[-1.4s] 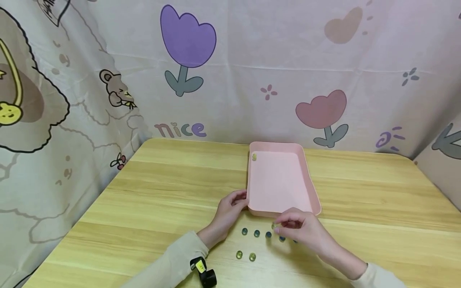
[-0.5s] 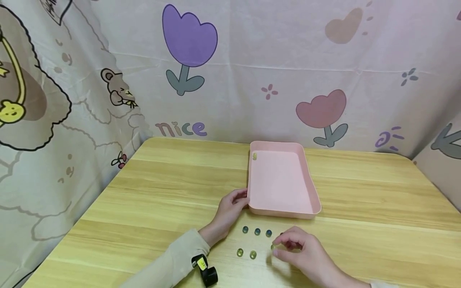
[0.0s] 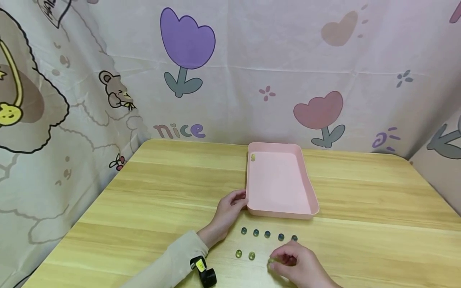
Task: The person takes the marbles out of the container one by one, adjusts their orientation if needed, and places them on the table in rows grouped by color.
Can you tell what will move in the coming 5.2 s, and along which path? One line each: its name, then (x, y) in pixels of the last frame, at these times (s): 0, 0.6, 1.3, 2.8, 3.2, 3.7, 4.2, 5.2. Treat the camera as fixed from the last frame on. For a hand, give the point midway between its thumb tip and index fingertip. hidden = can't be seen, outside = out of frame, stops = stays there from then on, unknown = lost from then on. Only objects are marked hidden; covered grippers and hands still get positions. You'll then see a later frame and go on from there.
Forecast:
right hand: (266, 266) (261, 264) (261, 262) (273, 258) (273, 230) (278, 176) (279, 154) (253, 151)

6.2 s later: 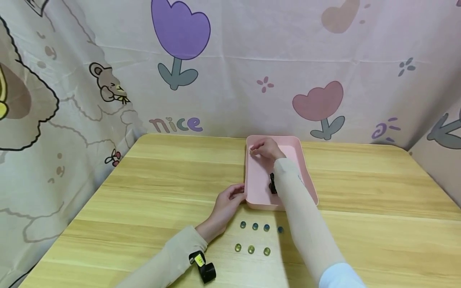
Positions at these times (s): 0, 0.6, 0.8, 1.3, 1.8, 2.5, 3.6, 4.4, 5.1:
yellow glass marble: (251, 153) (251, 152) (251, 151) (251, 145) (250, 138) (249, 146) (254, 171) (259, 179) (263, 195)
right hand: (248, 152) (247, 154) (247, 152) (248, 145) (247, 139) (245, 149) (248, 174) (255, 184) (260, 198)

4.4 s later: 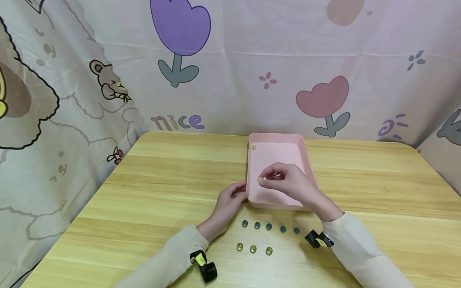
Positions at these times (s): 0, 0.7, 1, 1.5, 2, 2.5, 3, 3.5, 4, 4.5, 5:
yellow glass marble: (261, 178) (266, 194) (266, 195) (268, 198) (264, 201) (273, 215) (281, 227) (289, 244) (288, 254) (285, 252) (284, 252)
right hand: (257, 183) (262, 197) (262, 200) (264, 202) (260, 206) (269, 220) (277, 233) (286, 250) (284, 261) (280, 259) (279, 258)

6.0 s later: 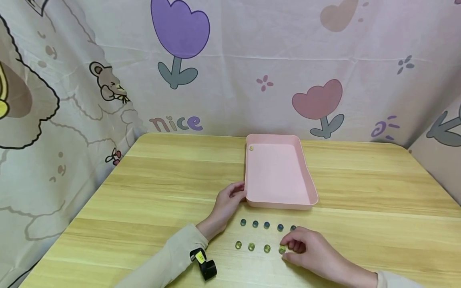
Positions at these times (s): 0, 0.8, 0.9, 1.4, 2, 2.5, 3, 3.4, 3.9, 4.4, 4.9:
right hand: (278, 255) (286, 214) (284, 205) (267, 161) (260, 144) (253, 138) (247, 145) (247, 148) (248, 149) (248, 148) (248, 145)

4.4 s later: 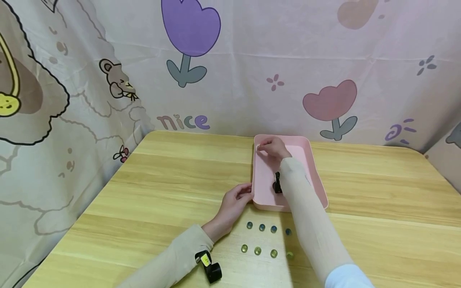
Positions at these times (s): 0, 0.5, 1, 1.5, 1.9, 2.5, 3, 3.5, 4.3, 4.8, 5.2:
yellow glass marble: (259, 149) (259, 146) (263, 133) (263, 126) (269, 126) (277, 138) (276, 144) (273, 149) (291, 173) (293, 191) (297, 202)
right hand: (256, 149) (256, 145) (259, 133) (258, 128) (263, 128) (272, 140) (270, 146) (267, 152) (286, 177) (288, 195) (292, 206)

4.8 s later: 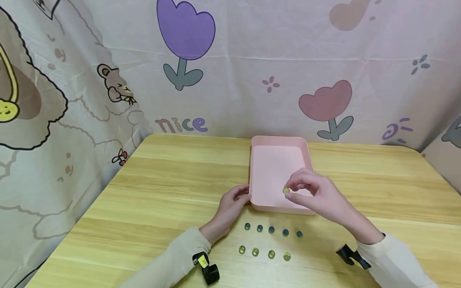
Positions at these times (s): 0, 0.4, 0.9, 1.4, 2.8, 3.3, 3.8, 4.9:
yellow glass marble: (287, 190) (290, 201) (294, 213) (297, 230) (302, 260) stops
right hand: (284, 195) (288, 206) (292, 218) (294, 235) (300, 266) stops

